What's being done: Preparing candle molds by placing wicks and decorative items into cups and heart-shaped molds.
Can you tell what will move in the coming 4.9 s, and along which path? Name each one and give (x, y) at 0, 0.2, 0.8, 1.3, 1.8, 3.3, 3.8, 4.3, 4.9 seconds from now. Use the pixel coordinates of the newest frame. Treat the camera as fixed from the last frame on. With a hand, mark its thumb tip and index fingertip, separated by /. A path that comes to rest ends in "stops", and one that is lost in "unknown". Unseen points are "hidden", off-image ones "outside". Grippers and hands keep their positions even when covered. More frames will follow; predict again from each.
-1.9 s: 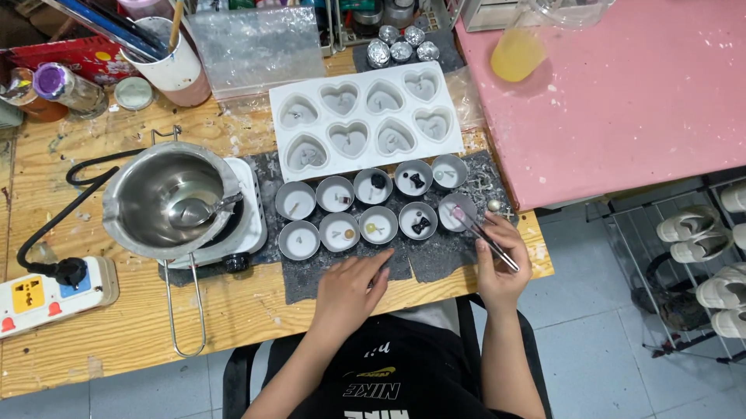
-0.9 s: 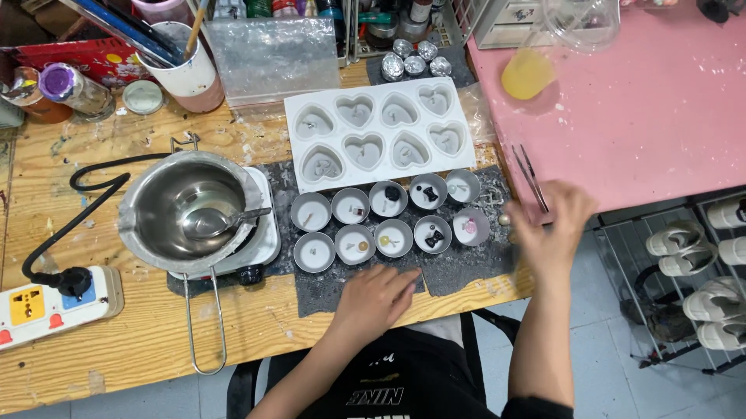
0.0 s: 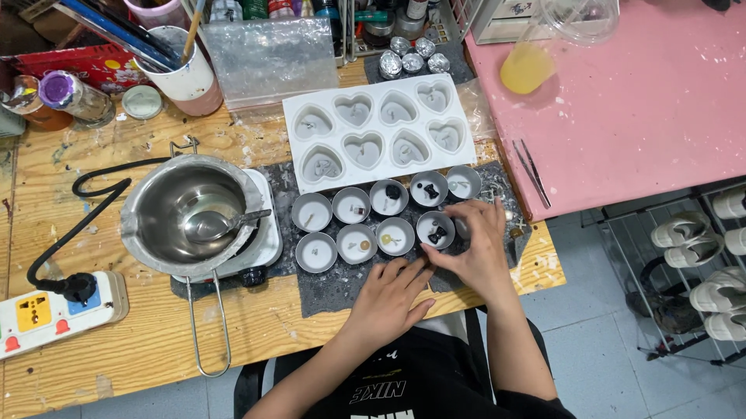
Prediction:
tealight cup with black bow: (435, 230) (437, 230) (435, 226) (438, 226) (463, 206) (442, 238) stops
left hand: (432, 302)/(427, 267) (431, 301)/(427, 266) (442, 297)/(429, 258) (453, 302)/(430, 258) (453, 301)/(429, 257) (446, 320)/(438, 283) (463, 289)/(446, 234) (480, 294)/(463, 264) (477, 281)/(453, 241)
right hand: (426, 247)/(449, 210) (428, 246)/(451, 214) (430, 247)/(443, 232) (437, 243)/(443, 240) (464, 223)/(473, 220) (438, 260)/(448, 246) (474, 237)/(492, 210) (466, 241)/(474, 234) (473, 231)/(480, 227)

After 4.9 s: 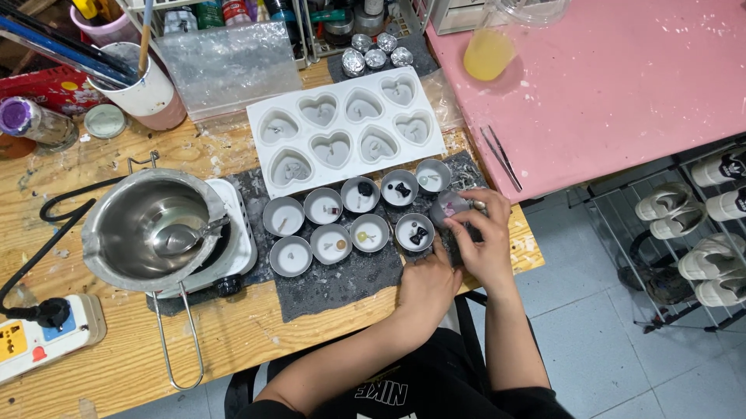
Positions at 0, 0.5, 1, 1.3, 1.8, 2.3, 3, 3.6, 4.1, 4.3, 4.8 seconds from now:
tealight cup with pink charm: (450, 209) (474, 203) (448, 229) (450, 223) (456, 234) stops
tealight cup with pale charm: (432, 176) (432, 176) (432, 176) (432, 176) (432, 176) (435, 172) (444, 164) (455, 149) (443, 165) (434, 170) (484, 183)
left hand: (459, 273)/(432, 235) (470, 273)/(436, 229) (465, 272)/(434, 264) (449, 245)/(424, 233) (434, 228)/(421, 219) (442, 207)/(425, 223) (440, 205)/(419, 224) (438, 205)/(418, 222) (434, 216)/(406, 209) (434, 211)/(407, 213) (418, 261)/(407, 216)
right hand: (446, 223)/(453, 219) (479, 217)/(487, 210) (449, 249)/(458, 230) (440, 220)/(448, 204) (460, 241)/(470, 226) (429, 194)/(437, 162) (443, 170)/(459, 150) (457, 156)/(476, 139) (441, 185)/(462, 145) (429, 191)/(444, 153) (474, 202)/(509, 170)

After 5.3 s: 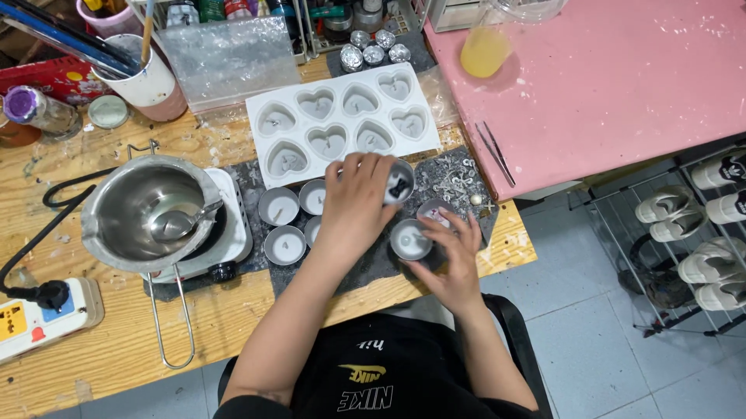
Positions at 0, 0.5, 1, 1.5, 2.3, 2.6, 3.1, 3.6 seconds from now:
tealight cup with black bow: (396, 183) (430, 173) (429, 176) (424, 176) (422, 175) (423, 176) (423, 178) (426, 170)
tealight cup with pale charm: (410, 240) (398, 229) stops
tealight cup with black bow and bead: (395, 178) (397, 177) (399, 177) (391, 175) (392, 180) (392, 179) (372, 162) (399, 172)
left hand: (395, 210)/(393, 162) (423, 194)/(429, 153) (398, 199)/(395, 158) (390, 199)/(385, 159) (391, 203)/(396, 165) (390, 203)/(396, 164) (375, 193)/(377, 140) (402, 196)/(401, 150)
right hand: (405, 261)/(426, 234) (408, 241)/(423, 216) (420, 192)/(437, 151) (413, 199)/(424, 158) (412, 201)/(425, 163) (412, 201)/(426, 162) (412, 201)/(427, 163) (417, 188)/(433, 154)

